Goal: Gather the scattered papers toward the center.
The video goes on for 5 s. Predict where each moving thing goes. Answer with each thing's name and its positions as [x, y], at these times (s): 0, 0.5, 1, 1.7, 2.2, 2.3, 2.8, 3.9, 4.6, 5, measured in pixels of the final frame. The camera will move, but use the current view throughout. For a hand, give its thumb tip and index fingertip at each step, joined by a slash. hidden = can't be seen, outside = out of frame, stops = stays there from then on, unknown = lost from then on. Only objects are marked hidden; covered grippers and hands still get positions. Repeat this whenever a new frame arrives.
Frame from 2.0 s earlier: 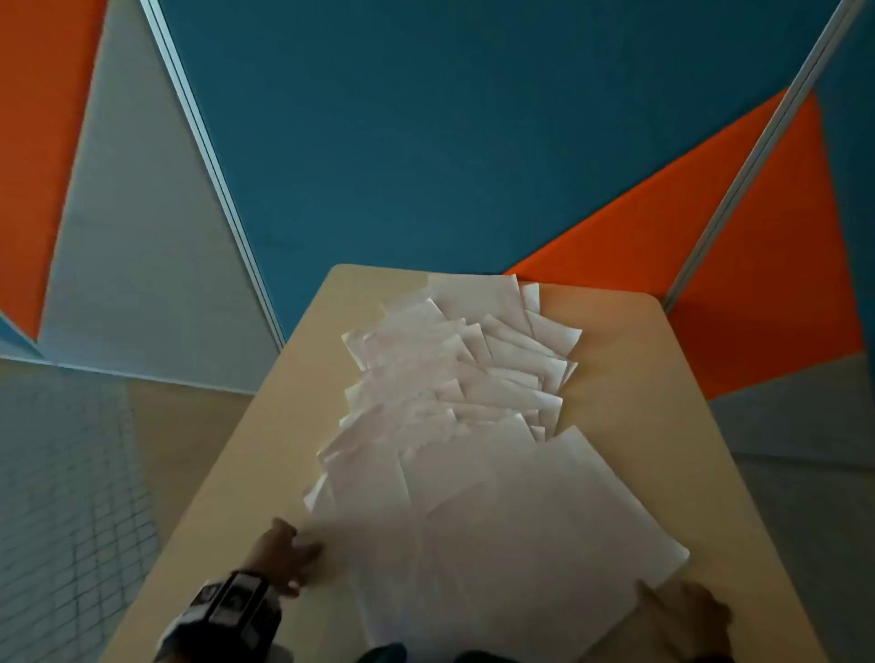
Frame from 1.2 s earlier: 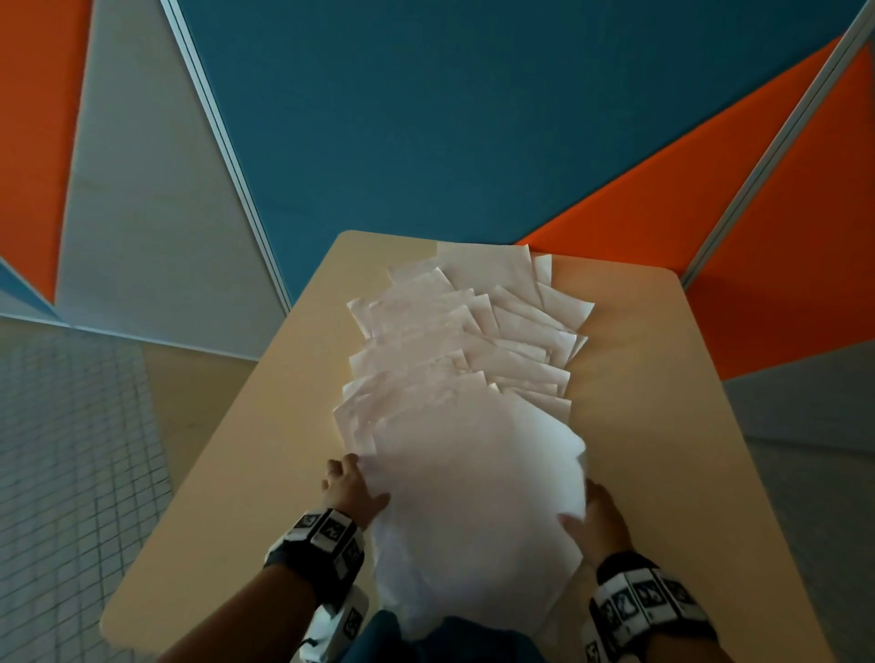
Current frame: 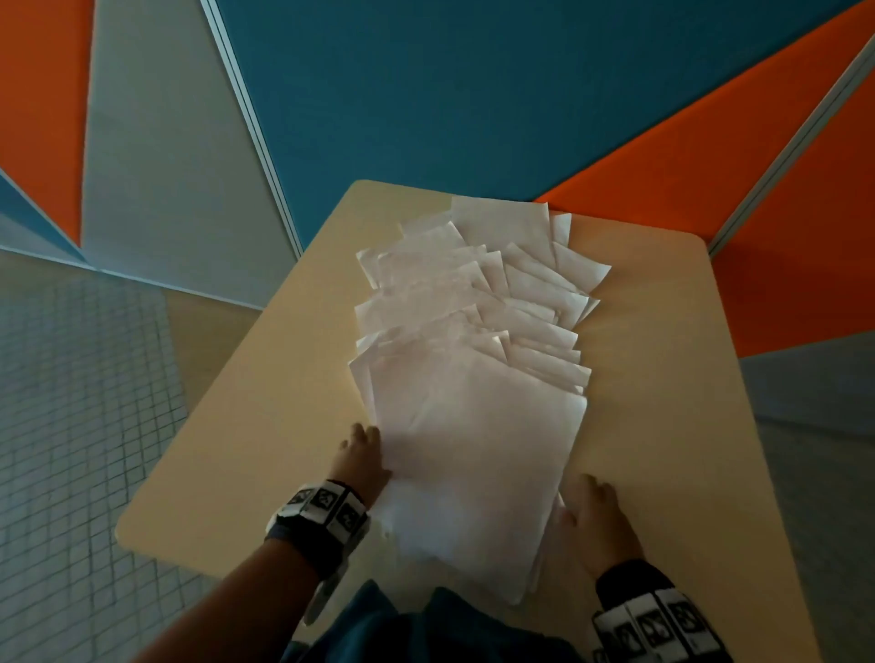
pile of white paper sheets: [476, 376] [474, 373] [464, 366] [461, 355] [464, 354] [466, 352] [463, 354] [458, 347] [464, 338] [469, 336]
left hand: [391, 467]/[372, 437] [401, 473]/[367, 438] [382, 442]/[337, 409] [404, 427]/[357, 401] [415, 458]/[365, 414] [405, 450]/[360, 408] [385, 421]/[351, 394] [395, 333]/[351, 316] [409, 298]/[380, 295] [402, 290]/[373, 281]
right hand: [562, 505]/[573, 499] [545, 505]/[564, 476] [547, 488]/[566, 486] [516, 478]/[553, 458] [498, 508]/[541, 470] [508, 495]/[543, 462] [542, 463]/[569, 458] [538, 381]/[572, 380] [527, 339]/[550, 339] [558, 324]/[583, 330]

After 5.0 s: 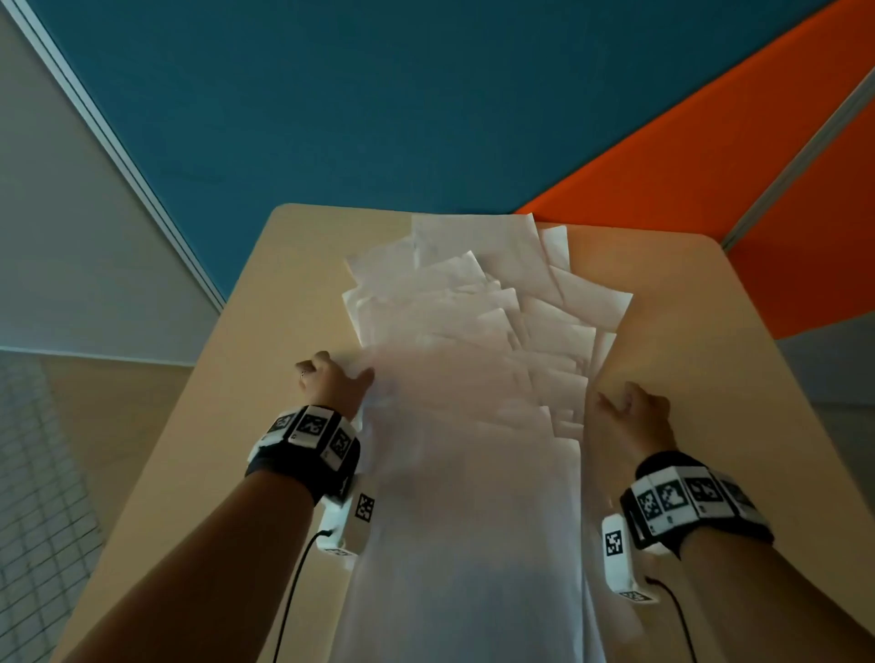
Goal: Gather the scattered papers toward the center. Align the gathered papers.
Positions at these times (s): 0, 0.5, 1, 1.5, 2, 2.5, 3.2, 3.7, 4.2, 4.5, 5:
pile of white paper sheets: [476, 424] [483, 396] [494, 378] [485, 400] [479, 437] [489, 446] [488, 461] [490, 466] [493, 428] [494, 411] [491, 379]
left hand: [372, 372]/[326, 361] [416, 333]/[377, 334] [441, 319]/[425, 311] [410, 361]/[379, 350] [406, 428]/[350, 398] [405, 462]/[341, 448] [409, 567]/[369, 509] outside/[402, 587] outside/[422, 552] [411, 615]/[425, 497] [424, 543]/[424, 445]
right hand: [594, 393]/[620, 390] [573, 351]/[592, 344] [583, 319]/[589, 323] [571, 376]/[579, 379] [572, 455]/[584, 428] [594, 509]/[615, 497] [565, 615]/[602, 580] outside/[565, 645] outside/[543, 594] [566, 631]/[538, 548] [568, 579]/[540, 499]

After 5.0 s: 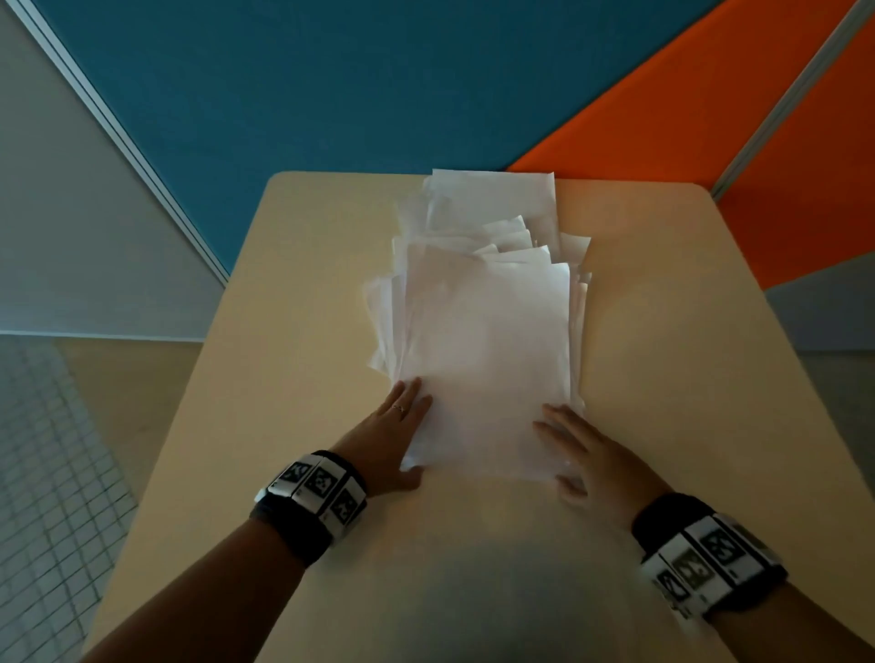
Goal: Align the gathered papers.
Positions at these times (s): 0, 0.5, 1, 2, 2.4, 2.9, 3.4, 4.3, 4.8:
pile of white paper sheets: [485, 325] [482, 306] [481, 315] [472, 423] [477, 417] [480, 394] [480, 364] [469, 422] [464, 425]
left hand: [430, 470]/[427, 388] [440, 424]/[424, 343] [411, 316]/[381, 315] [388, 431]/[358, 419] [402, 381]/[361, 357] [397, 327]/[369, 335] [438, 289]/[407, 294] [381, 433]/[362, 418] [372, 462]/[352, 458]
right hand: [559, 497]/[533, 431] [546, 441]/[529, 383] [541, 336]/[566, 329] [572, 447]/[596, 444] [558, 399]/[582, 386] [566, 350]/[593, 337] [533, 310]/[553, 289] [549, 460]/[567, 442] [568, 519]/[576, 525]

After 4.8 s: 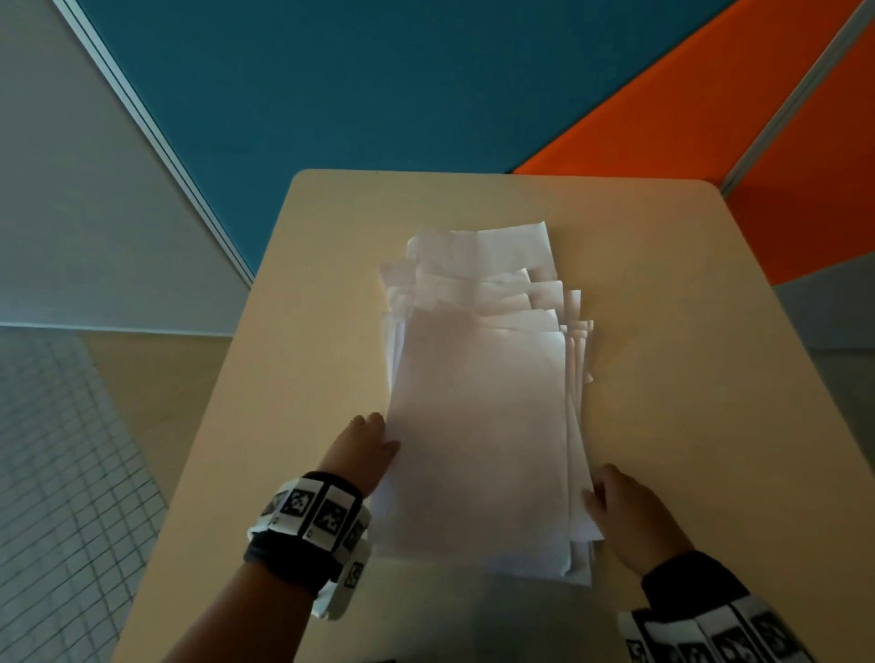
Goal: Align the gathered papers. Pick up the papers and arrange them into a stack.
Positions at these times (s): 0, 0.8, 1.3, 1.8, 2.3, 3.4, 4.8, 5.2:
pile of white paper sheets: [481, 403] [490, 407] [488, 405] [491, 386] [484, 373] [541, 309] [560, 393] [591, 373]
left hand: [395, 436]/[376, 433] [396, 438]/[381, 430] [412, 381]/[374, 370] [434, 344]/[397, 339] [437, 346]/[434, 343] [474, 370]/[436, 302] [445, 440]/[425, 357] [441, 377]/[428, 310]
right hand: [580, 489]/[587, 496] [582, 503]/[602, 540] [580, 401]/[601, 399] [554, 354]/[584, 337] [542, 347]/[555, 335] [646, 378]/[658, 335] [652, 452]/[652, 407] [693, 437]/[723, 391]

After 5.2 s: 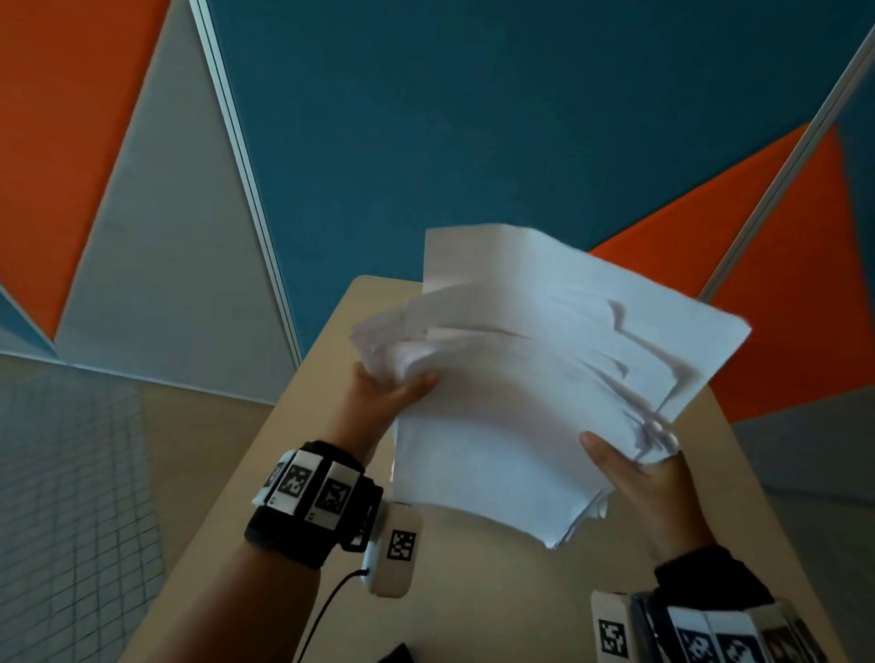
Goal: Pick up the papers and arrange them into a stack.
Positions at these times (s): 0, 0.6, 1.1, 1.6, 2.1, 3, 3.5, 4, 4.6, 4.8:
pile of white paper sheets: [517, 385] [509, 428] [511, 444] [524, 458] [527, 479] [509, 465] [520, 476] [525, 492] [526, 448] [516, 469]
left hand: [437, 377]/[435, 342] [420, 374]/[413, 339] [445, 342]/[444, 324] [562, 466]/[557, 336] [551, 481]/[560, 367] [458, 373]/[438, 364] [460, 364]/[439, 368] [475, 419]/[461, 388] [466, 421]/[461, 390] [467, 431]/[460, 403]
right hand: [578, 435]/[589, 404] [567, 475]/[576, 437] [556, 487]/[565, 460] [561, 472]/[571, 439] [560, 480]/[574, 446] [568, 449]/[637, 390] [578, 444]/[589, 403] [592, 443]/[630, 407] [604, 462]/[594, 434] [577, 468]/[583, 436]

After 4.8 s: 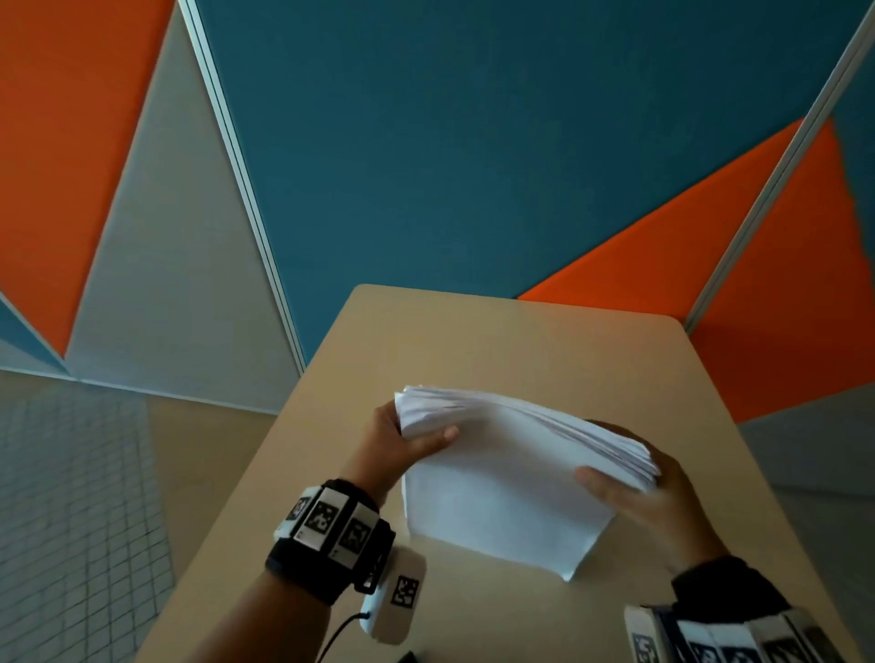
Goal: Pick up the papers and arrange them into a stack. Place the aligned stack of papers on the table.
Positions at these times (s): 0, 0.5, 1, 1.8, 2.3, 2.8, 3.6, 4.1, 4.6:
pile of white paper sheets: [511, 476] [526, 474] [523, 482] [537, 475] [536, 477] [530, 484] [532, 492] [529, 498] [501, 463]
left hand: [462, 438]/[455, 410] [480, 395]/[458, 384] [448, 383]/[453, 385] [610, 486]/[618, 413] [576, 489]/[592, 428] [451, 426]/[450, 392] [472, 453]/[483, 413] [454, 513]/[463, 469] [448, 504]/[443, 475]
right hand: [574, 473]/[577, 441] [588, 466]/[627, 400] [585, 456]/[593, 419] [599, 507]/[615, 448] [598, 471]/[602, 458] [592, 472]/[596, 438] [597, 488]/[588, 449] [582, 536]/[603, 540] [575, 538]/[566, 546]

